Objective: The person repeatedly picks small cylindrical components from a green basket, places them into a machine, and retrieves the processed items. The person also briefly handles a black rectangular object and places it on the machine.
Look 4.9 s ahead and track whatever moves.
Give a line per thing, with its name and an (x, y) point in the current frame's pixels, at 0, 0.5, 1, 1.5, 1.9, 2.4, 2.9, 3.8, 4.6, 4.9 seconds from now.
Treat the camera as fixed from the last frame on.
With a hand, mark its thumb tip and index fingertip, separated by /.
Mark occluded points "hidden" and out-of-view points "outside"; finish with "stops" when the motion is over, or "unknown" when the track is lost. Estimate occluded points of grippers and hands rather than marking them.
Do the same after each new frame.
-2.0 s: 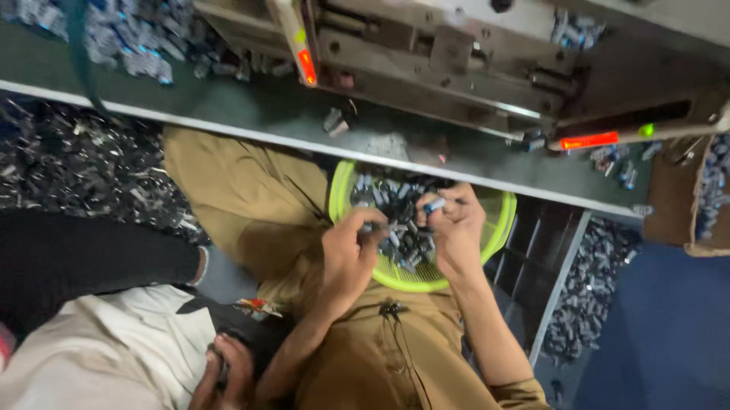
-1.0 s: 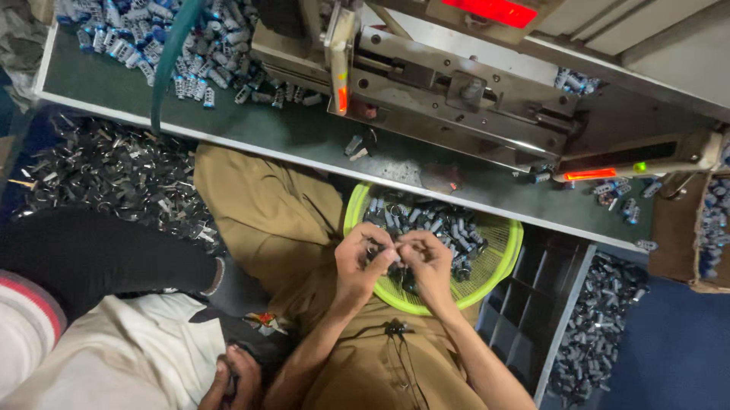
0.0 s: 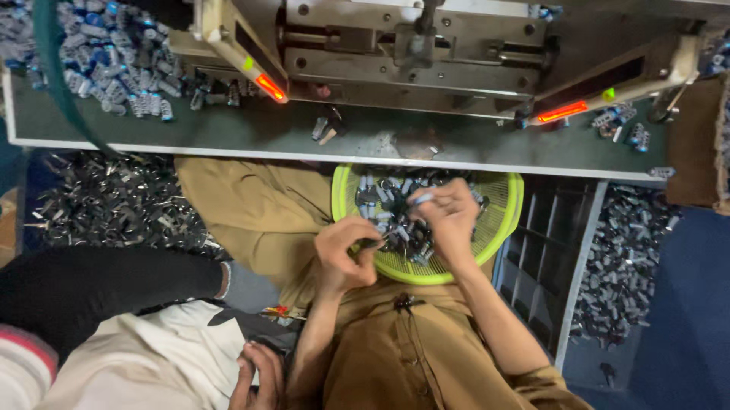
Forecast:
grey lock cylinder with blue cap: hidden hidden hidden (382, 198) (392, 234) (402, 230) (420, 195) hidden hidden hidden
grey lock cylinder with blue cap: hidden hidden hidden hidden hidden hidden hidden hidden (390, 221) (414, 215)
left hand: (365, 241)/(365, 224) (365, 211)/(366, 197) (386, 185)/(384, 187) (378, 200)/(384, 191) (378, 225)/(378, 218) (381, 238)/(385, 227) (362, 227)/(362, 218) (350, 229)/(359, 231) (374, 228)/(378, 221) (245, 264)/(237, 260)

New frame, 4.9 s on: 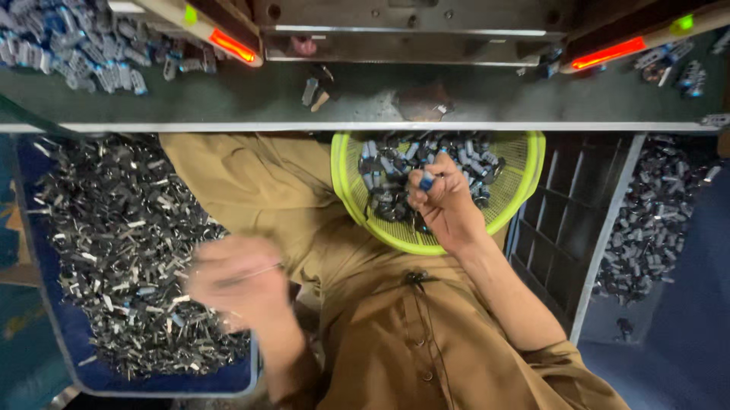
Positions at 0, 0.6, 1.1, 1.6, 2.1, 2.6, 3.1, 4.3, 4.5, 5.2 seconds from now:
grey lock cylinder with blue cap: (427, 181) (427, 173) (454, 200) (449, 208) (454, 171) (441, 175) hidden hidden hidden hidden
grey lock cylinder with blue cap: hidden hidden hidden hidden hidden hidden hidden (383, 161) (390, 174) (393, 183)
left hand: (251, 241)/(241, 238) (417, 178)/(410, 141) (454, 175)/(466, 144) (421, 163)/(417, 134) (391, 168)/(399, 135) (385, 182)/(395, 166) (383, 185)/(394, 177) (384, 171)/(375, 145) (385, 182)/(375, 155) (381, 198)/(372, 192)
right hand: (434, 182)/(433, 174) (422, 183)/(448, 170) (461, 203)/(469, 203) (453, 210)/(464, 212) (460, 178)/(464, 183) (454, 184)/(452, 186) (452, 188)/(448, 182) (402, 155)/(391, 138) (413, 171)/(403, 164) (396, 187)/(415, 175)

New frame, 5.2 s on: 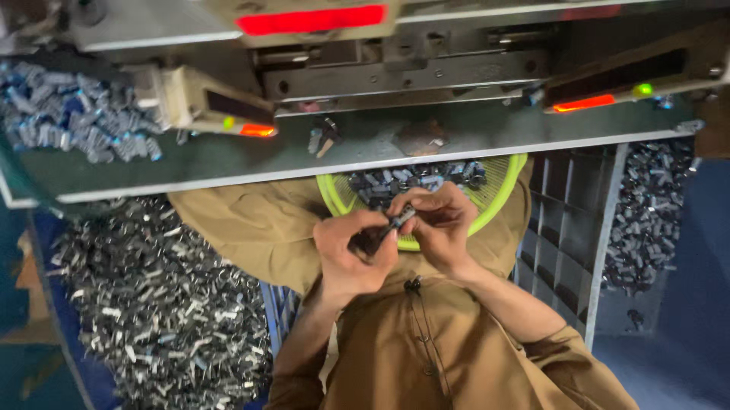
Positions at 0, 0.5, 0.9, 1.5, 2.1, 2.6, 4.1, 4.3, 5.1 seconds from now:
grey lock cylinder with blue cap: (403, 216) (442, 183) (439, 110) hidden hidden hidden hidden hidden hidden
left hand: (394, 233)/(385, 229) (354, 236)/(344, 222) (388, 230)/(373, 245) (400, 228)/(387, 236) (406, 228)/(386, 245) (392, 225)/(375, 243) (399, 223)/(394, 217) (407, 219)/(399, 212) (387, 214)/(385, 206)
right hand: (405, 219)/(421, 205) (431, 190)/(448, 176) (448, 103)/(457, 96) (451, 103)/(429, 79) (653, 89)/(561, 59) (596, 79)/(570, 72) (409, 216)/(418, 203) (419, 215)/(438, 202) (424, 72)/(423, 71)

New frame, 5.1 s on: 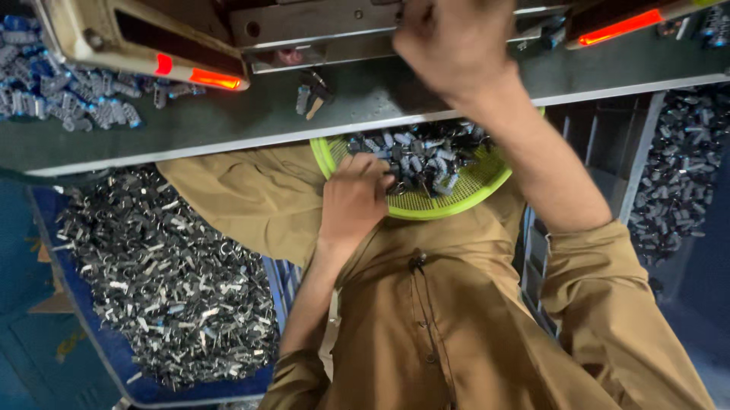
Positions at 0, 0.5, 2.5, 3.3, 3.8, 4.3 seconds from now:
grey lock cylinder with blue cap: hidden hidden hidden (415, 183) (447, 105) hidden
left hand: (386, 179)/(384, 171) (419, 155)/(421, 139) (360, 172)/(349, 166) (404, 190)/(398, 185) (394, 214)/(395, 212) (366, 207)/(375, 225)
right hand: (420, 7)/(416, 3) (441, 18)/(429, 10) (450, 55)/(439, 53) (418, 186)/(436, 173) (437, 100)/(467, 90) (460, 18)/(450, 13)

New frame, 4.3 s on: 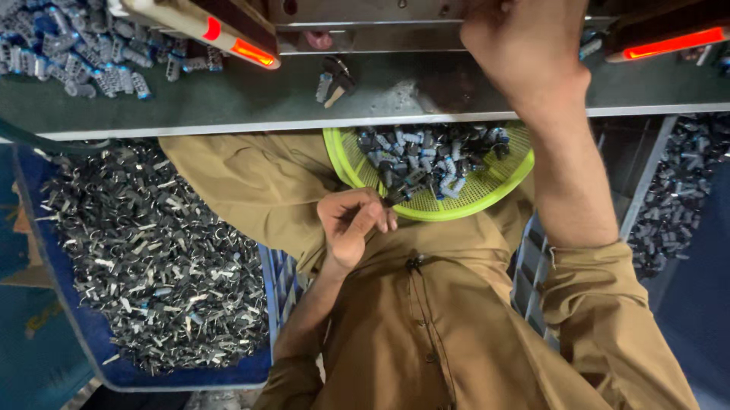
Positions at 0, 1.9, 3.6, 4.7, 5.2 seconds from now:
black-headed key: hidden hidden hidden (406, 201) (382, 223)
left hand: (375, 204)/(381, 223) (369, 208)/(371, 222) (417, 186)/(409, 181) (420, 206)/(415, 196) (361, 200)/(383, 207)
right hand: (491, 21)/(483, 15) (498, 22)/(492, 15) (489, 47)/(482, 43) (432, 187)/(452, 179) unknown

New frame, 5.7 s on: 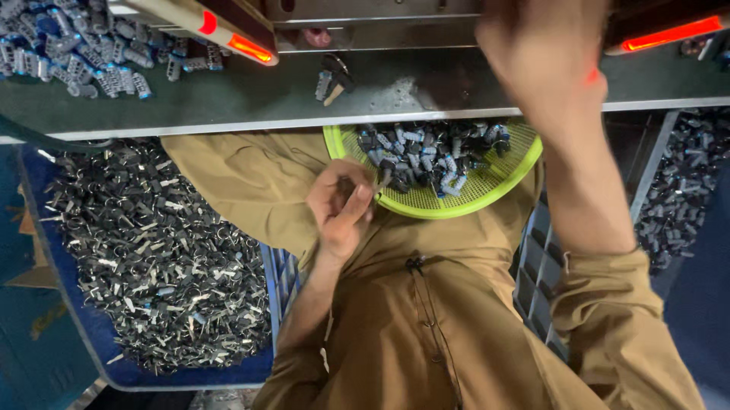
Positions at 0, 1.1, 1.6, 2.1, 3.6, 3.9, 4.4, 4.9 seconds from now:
grey lock cylinder with blue cap: hidden hidden hidden hidden hidden (427, 184) (446, 180) outside
left hand: (358, 190)/(356, 185) (419, 197)/(417, 189) (379, 195)/(393, 198) (379, 200)/(388, 213) (413, 155)/(420, 143) (409, 186)/(417, 173) (423, 224)/(430, 214) (380, 198)/(394, 200)

